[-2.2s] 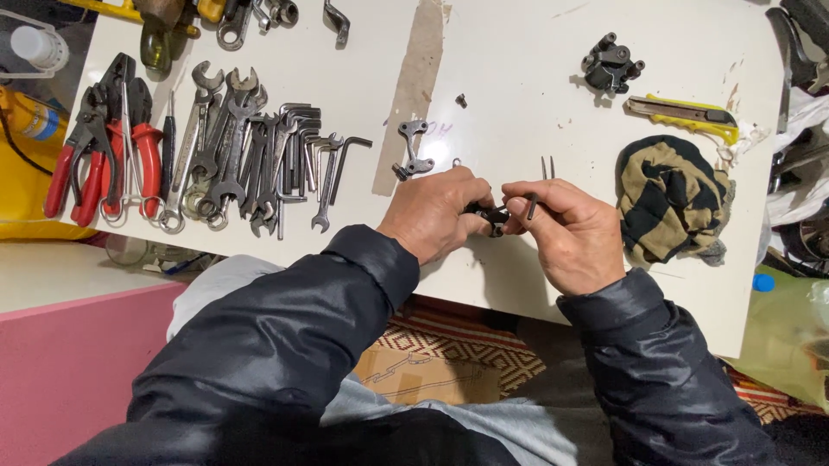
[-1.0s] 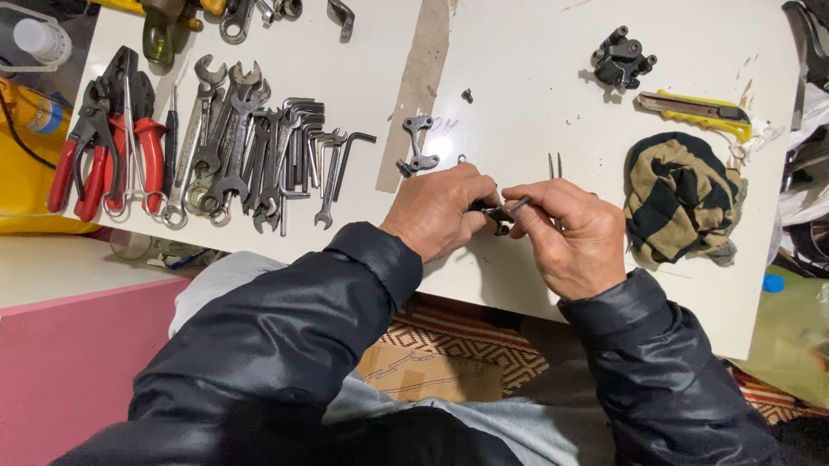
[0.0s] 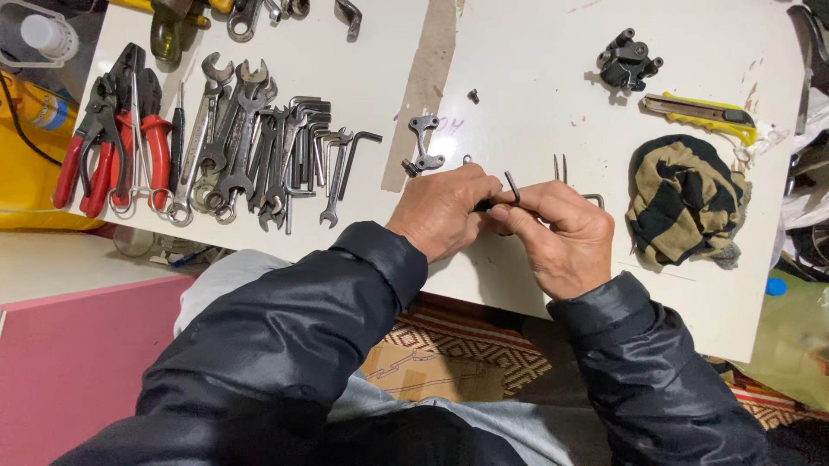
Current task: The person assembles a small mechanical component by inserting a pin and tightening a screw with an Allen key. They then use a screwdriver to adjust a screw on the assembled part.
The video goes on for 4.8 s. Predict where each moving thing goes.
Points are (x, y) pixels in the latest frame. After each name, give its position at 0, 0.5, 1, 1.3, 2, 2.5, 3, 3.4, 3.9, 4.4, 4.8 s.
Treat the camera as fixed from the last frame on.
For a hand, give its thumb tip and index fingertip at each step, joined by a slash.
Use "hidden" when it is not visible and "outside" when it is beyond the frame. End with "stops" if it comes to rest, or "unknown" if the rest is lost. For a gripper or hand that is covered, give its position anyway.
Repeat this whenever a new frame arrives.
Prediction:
dark Allen key: (514, 194) (528, 195) (511, 203) (529, 218) (537, 193) (529, 197) (521, 209) (513, 204) (532, 200) (520, 212) (534, 216)

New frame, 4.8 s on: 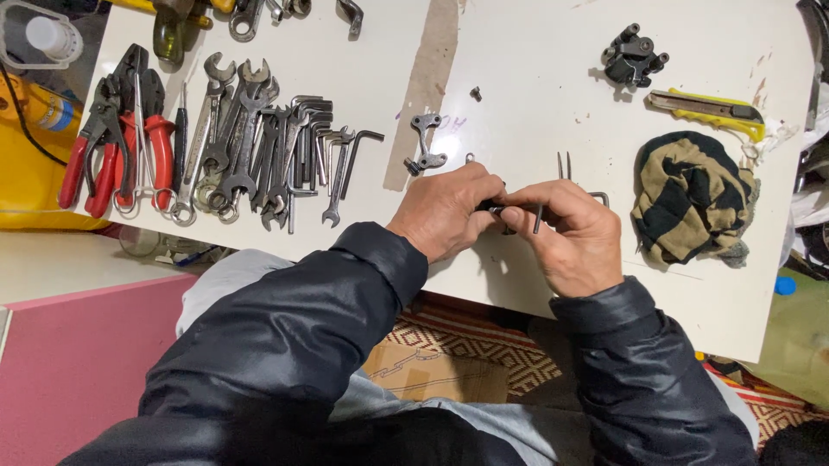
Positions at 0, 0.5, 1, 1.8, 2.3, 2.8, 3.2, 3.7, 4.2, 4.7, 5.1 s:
dark Allen key: (538, 215) (541, 196) (529, 196) (532, 198) (514, 207) (532, 191) (550, 197) (570, 204) (564, 203) stops
right hand: (504, 207)/(511, 199) (505, 206)/(517, 201) (507, 212)/(510, 203) (501, 214)/(511, 200) (501, 209)/(508, 202) (508, 199)/(521, 197) (549, 206)/(541, 196) (509, 215)/(517, 209) (508, 211)/(519, 208) (507, 212)/(517, 208) (514, 214)/(527, 202)

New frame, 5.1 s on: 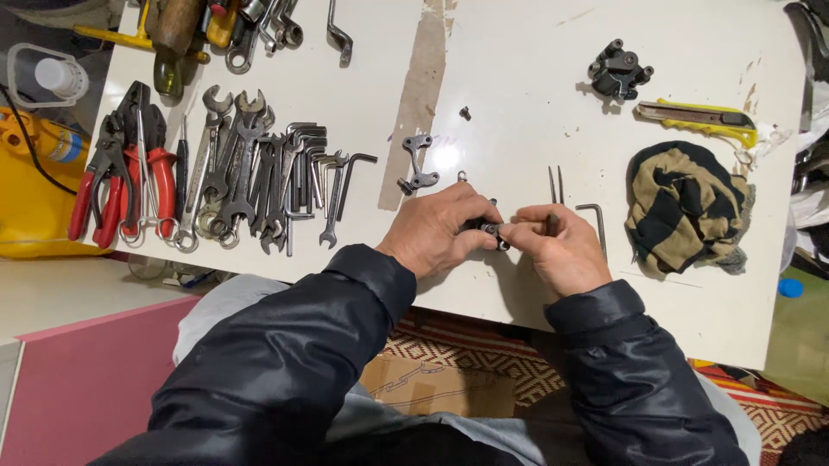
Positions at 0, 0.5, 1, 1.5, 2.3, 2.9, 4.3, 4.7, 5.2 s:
dark Allen key: (551, 224) (561, 228) (529, 231) (513, 218) (502, 225) (516, 224) hidden (541, 225) (534, 220)
right hand: (504, 231)/(518, 217) (543, 223)/(542, 207) (514, 222)/(517, 204) (500, 215)/(507, 210) (488, 226)/(498, 219) (483, 231)/(490, 223) (555, 228)/(544, 216) (503, 227)/(512, 221) (501, 225)/(510, 221)

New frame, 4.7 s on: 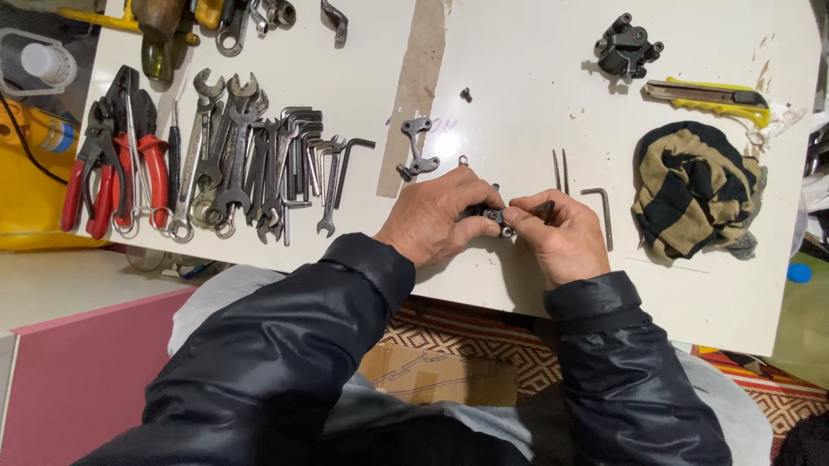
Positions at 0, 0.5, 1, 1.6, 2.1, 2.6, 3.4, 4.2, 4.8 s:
black brake caliper: (492, 215) (492, 213) (495, 216) (498, 217) (487, 213) (484, 212) (495, 218) (492, 216) (516, 210)
dark Allen key: (545, 210) (538, 204) (540, 207) (571, 211) (528, 199) (513, 207) (582, 208) (586, 221) (588, 229)
left hand: (501, 225)/(498, 206) (502, 226)/(504, 204) (505, 226)/(504, 205) (503, 228)/(502, 208) (498, 225)/(498, 210) (488, 223)/(496, 208) (497, 225)/(497, 209) (490, 230)/(504, 185) (524, 236)/(514, 174)
right hand: (506, 212)/(516, 205) (504, 210)/(513, 206) (506, 212)/(514, 208) (537, 209)/(549, 196) (509, 204)/(518, 182) (497, 204)/(496, 202) (556, 191)/(546, 182) (518, 213)/(515, 207) (549, 214)/(537, 210)

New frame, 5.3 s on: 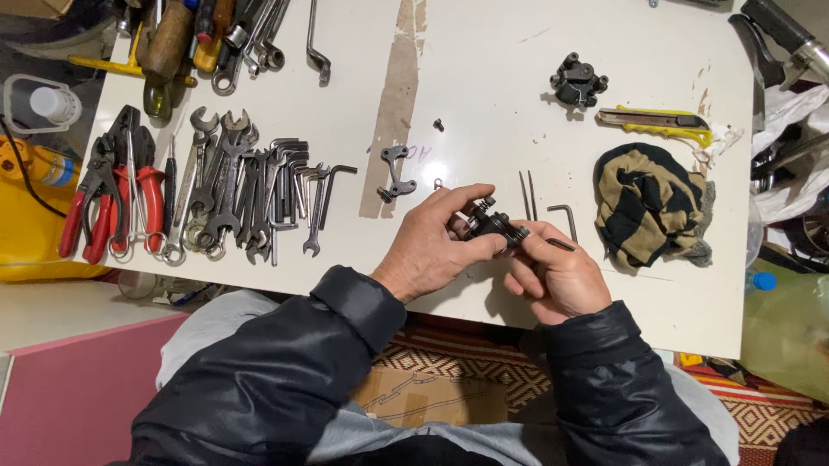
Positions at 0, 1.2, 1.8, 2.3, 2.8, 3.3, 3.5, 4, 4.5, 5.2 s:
black brake caliper: (491, 225) (477, 193) (477, 204) (479, 205) (452, 183) (387, 139) (327, 108) (241, 76) (268, 71) (304, 75)
dark Allen key: (557, 243) (554, 229) (549, 235) (544, 238) (510, 234) (492, 236) stops
black and tan striped cloth: (652, 206) (652, 206) (652, 206) (652, 206) (652, 206) (652, 206) (652, 206) (652, 206) (652, 206) (708, 175)
left hand: (503, 242)/(487, 187) (466, 165)/(492, 185) (460, 165)/(504, 199) (453, 150)/(506, 198) (423, 125)/(466, 174) (348, 72)/(404, 117) (280, 41)/(340, 83) (167, 16)/(252, 46) (207, 1)/(287, 46) (257, 6)/(320, 52)
right hand: (523, 233)/(511, 229) (518, 211)/(517, 202) (502, 222)/(519, 200) (500, 220)/(515, 201) (525, 228)/(517, 218) (499, 241)/(497, 231) (507, 253)/(497, 218) (430, 246)/(434, 225) (505, 241)/(514, 212) (725, 191)/(747, 186)

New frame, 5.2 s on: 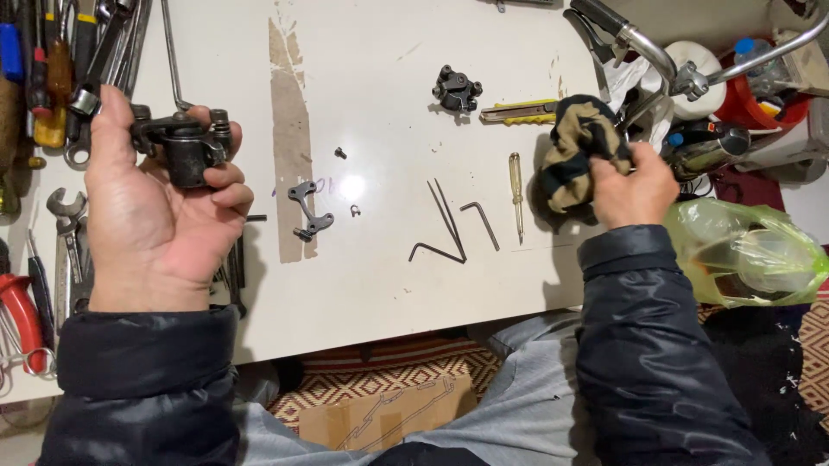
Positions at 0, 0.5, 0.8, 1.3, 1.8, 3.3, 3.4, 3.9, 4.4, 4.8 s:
black brake caliper: (183, 146) (278, 173) (309, 190) (338, 195) (355, 201) (363, 208) stops
black and tan striped cloth: (583, 153) (553, 153) stops
clear-handled screwdriver: (517, 194) (517, 194) (497, 188) (483, 167) (461, 171) (464, 177) (466, 176) (469, 170) (442, 192) (425, 214)
left hand: (105, 86)/(195, 117) (225, 105)/(285, 138) (276, 124)/(331, 156) (307, 135)/(359, 166) (332, 147)/(376, 176) (336, 146)/(382, 191) (335, 146)/(382, 191) (333, 147)/(390, 187) (323, 145)/(389, 183) (327, 146)/(382, 187)
right hand: (599, 161)/(613, 154) (501, 199)/(534, 210) (503, 202)/(515, 221) (453, 199)/(464, 176) (416, 205)/(430, 186) (417, 206)/(428, 195) (423, 209)/(433, 196) (439, 200)/(448, 187) (419, 210)/(434, 194) (405, 217)/(416, 207)

